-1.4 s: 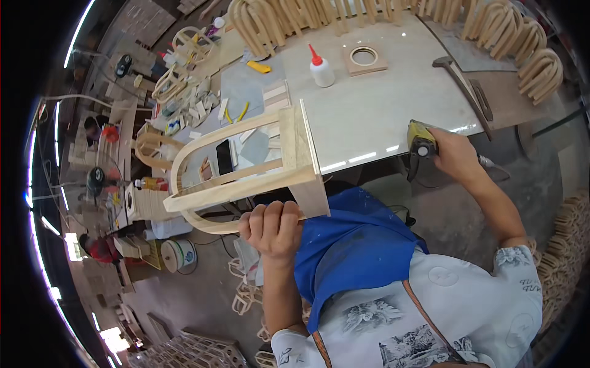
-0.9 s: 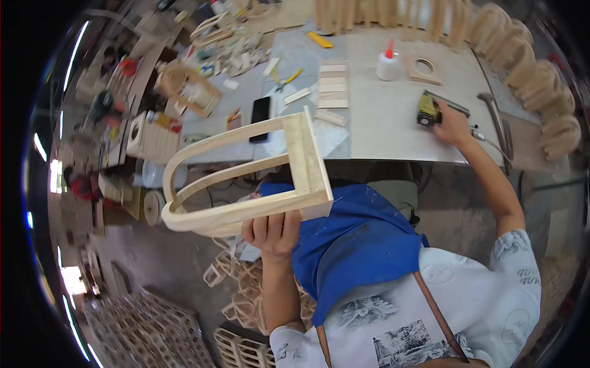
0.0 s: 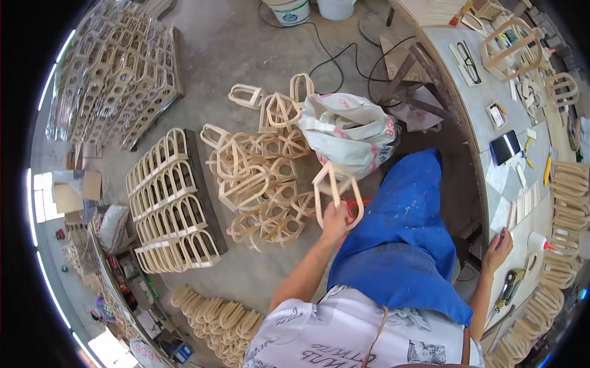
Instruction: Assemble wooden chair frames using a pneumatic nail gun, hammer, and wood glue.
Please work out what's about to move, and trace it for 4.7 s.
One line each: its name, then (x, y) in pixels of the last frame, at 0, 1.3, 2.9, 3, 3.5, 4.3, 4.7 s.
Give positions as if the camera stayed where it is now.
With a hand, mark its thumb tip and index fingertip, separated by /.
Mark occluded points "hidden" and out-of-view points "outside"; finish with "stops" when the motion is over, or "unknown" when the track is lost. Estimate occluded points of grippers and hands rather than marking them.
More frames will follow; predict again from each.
four-legged bentwood arch frame: hidden (569, 251) (567, 241) (566, 238) hidden (534, 263) (536, 254)
small flat wooden slat: (511, 220) (511, 220) (511, 220) (511, 220) (512, 218) (508, 277) (490, 305)
left hand: (325, 196)/(329, 198) (325, 155)/(312, 157) (490, 215)/(502, 212) (490, 214)/(502, 212) (490, 211)/(503, 209) (493, 264)/(504, 254) (482, 270)/(496, 262)
right hand: (498, 234)/(505, 226) (494, 229)/(500, 225) (560, 243)/(560, 244) (561, 240)/(561, 241) unknown

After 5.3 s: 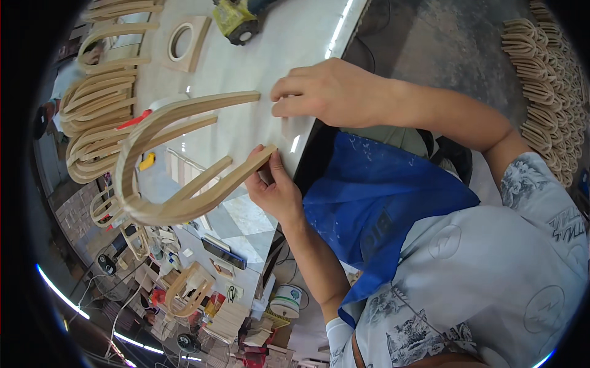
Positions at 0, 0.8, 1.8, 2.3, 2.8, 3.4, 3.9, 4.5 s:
yellow pneumatic nail gun: (240, 17) (240, 17) (240, 17) (240, 17) (240, 17) (240, 22) (333, 118) (328, 127)
four-legged bentwood arch frame: (175, 155) (175, 166) (176, 166) (175, 166) (175, 172) (177, 158) (174, 164) (175, 164)
small flat wooden slat: (305, 158) (273, 140) (269, 143) (269, 144) (260, 142) (268, 120) (263, 122) (261, 124)
right hand: (301, 105)/(287, 108) (275, 127)/(271, 128) (273, 135)/(274, 133) (271, 136)/(272, 131) (262, 116)/(247, 118) outside (333, 150)/(343, 155) (320, 147)/(333, 158)

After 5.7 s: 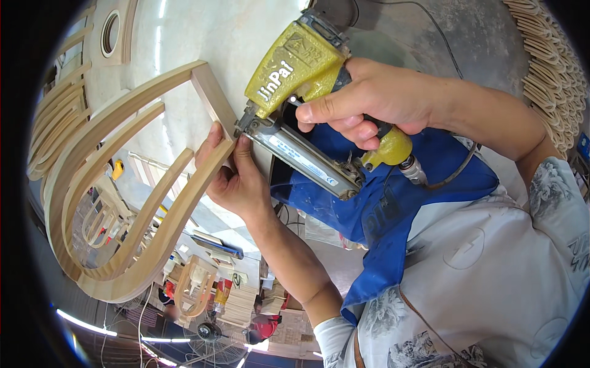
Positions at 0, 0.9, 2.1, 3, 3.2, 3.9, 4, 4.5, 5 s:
yellow pneumatic nail gun: (306, 97) (282, 59) (272, 91) (267, 84) (267, 81) (266, 57) (248, 18) outside outside
four-legged bentwood arch frame: (124, 184) (133, 191) (136, 175) (134, 179) (134, 178) (133, 185) (135, 188) (137, 217) (107, 175)
small flat wooden slat: (214, 99) (220, 108) (217, 117) (218, 118) (218, 118) (219, 117) (220, 115) (221, 130) (208, 139)
left hand: (241, 137)/(215, 126) (199, 92)/(176, 70) (193, 101)/(183, 83) (194, 99)/(186, 81) (193, 98)/(185, 80) (196, 98)/(185, 78) (194, 99)/(182, 79) (211, 199)/(199, 193) (195, 193)/(184, 190)
right hand: (300, 118)/(309, 132) (322, 5)/(329, 2) (314, 39)/(316, 32) (306, 42)/(304, 32) (302, 42)/(299, 31) (282, 25)/(277, 14) (223, 23)/(216, 10) (165, 85)/(149, 75) (211, 109)/(206, 98)

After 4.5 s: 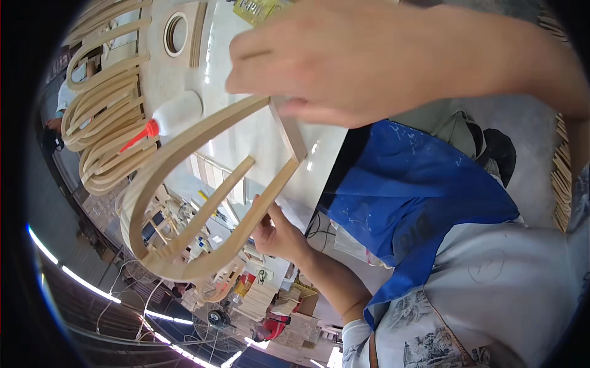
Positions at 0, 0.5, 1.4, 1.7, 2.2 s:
four-legged bentwood arch frame: (194, 191) (184, 152) (189, 155) (194, 158) (199, 161)
small flat wooden slat: (289, 131) (288, 141) (297, 153) (294, 159) hidden
small flat wooden slat: hidden (248, 169) (298, 127) (302, 121) (298, 131)
left hand: (269, 189)/(257, 182) (250, 181)/(240, 176) (312, 131)/(279, 125) (306, 139)/(279, 130) (307, 138)/(281, 127)
right hand: (267, 93)/(253, 80) (295, 117)/(293, 107) (319, 95)/(314, 97) (312, 94)/(308, 96) (300, 100)/(303, 103)

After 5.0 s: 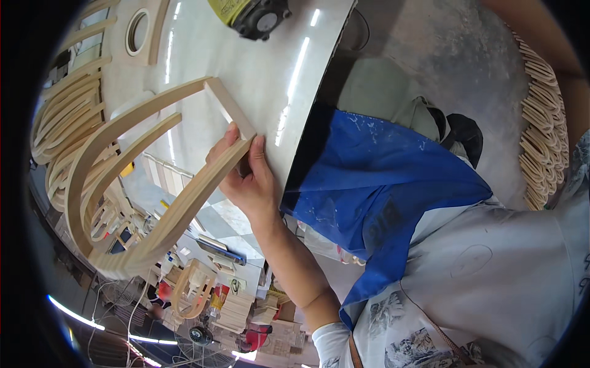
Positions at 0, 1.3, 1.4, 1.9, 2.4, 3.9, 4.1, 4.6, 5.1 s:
yellow pneumatic nail gun: (249, 16) (316, 96) (319, 95) (319, 94) (319, 85) (295, 127) stops
four-legged bentwood arch frame: (143, 179) (143, 166) (143, 165) (142, 166) (143, 167) (163, 172) (162, 170) (162, 173) (161, 176)
small flat wooden slat: (230, 108) (231, 99) (231, 98) (229, 98) (233, 100) (247, 128) stops
right hand: outside (321, 115)/(320, 129) (322, 114)/(323, 130) (324, 110)/(320, 130) (330, 105)/(339, 123) (328, 60)/(315, 56) (325, 60)/(311, 56) (325, 62)/(308, 56) (330, 58)/(309, 50)

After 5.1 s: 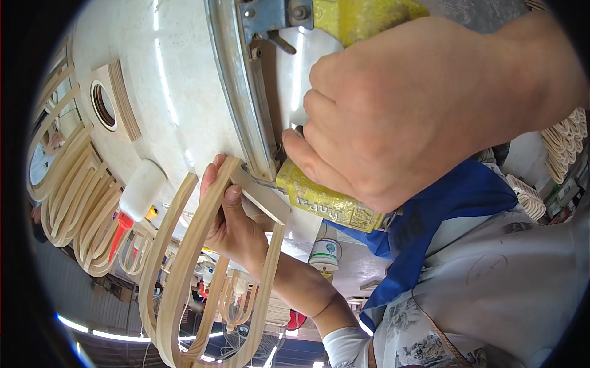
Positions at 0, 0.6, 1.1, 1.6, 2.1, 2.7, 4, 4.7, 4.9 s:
yellow pneumatic nail gun: (309, 181) (303, 181) (307, 178) (301, 178) (305, 173) (284, 158) (196, 114) stops
four-legged bentwood arch frame: (201, 271) (201, 275) (202, 274) (199, 270) (201, 267) (200, 278) (175, 262) (175, 252) (174, 251)
small flat wooden slat: hidden hidden hidden hidden hidden hidden (215, 235) (213, 214) (212, 210)
small flat wooden slat: (264, 199) (262, 200) (264, 199) (264, 197) (267, 196) (259, 195) (255, 229) (269, 209) (266, 208)
small flat wooden slat: hidden hidden hidden hidden hidden hidden (228, 230) (260, 196) (242, 146)
left hand: (232, 182)/(205, 165) (234, 185)/(208, 169) (235, 184)/(209, 168) (235, 180)/(210, 163) (236, 180)/(212, 165) (233, 180)/(210, 162) (236, 240)/(229, 236) (272, 194)/(241, 204) (271, 184)/(247, 184)
right hand: (333, 126)/(304, 121) (331, 127)/(302, 120) (329, 128)/(301, 120) (325, 124)/(302, 117) (318, 132)/(307, 125) (306, 74)/(298, 73) (272, 208)/(248, 194) (278, 172)/(268, 174) (268, 149)/(265, 152)

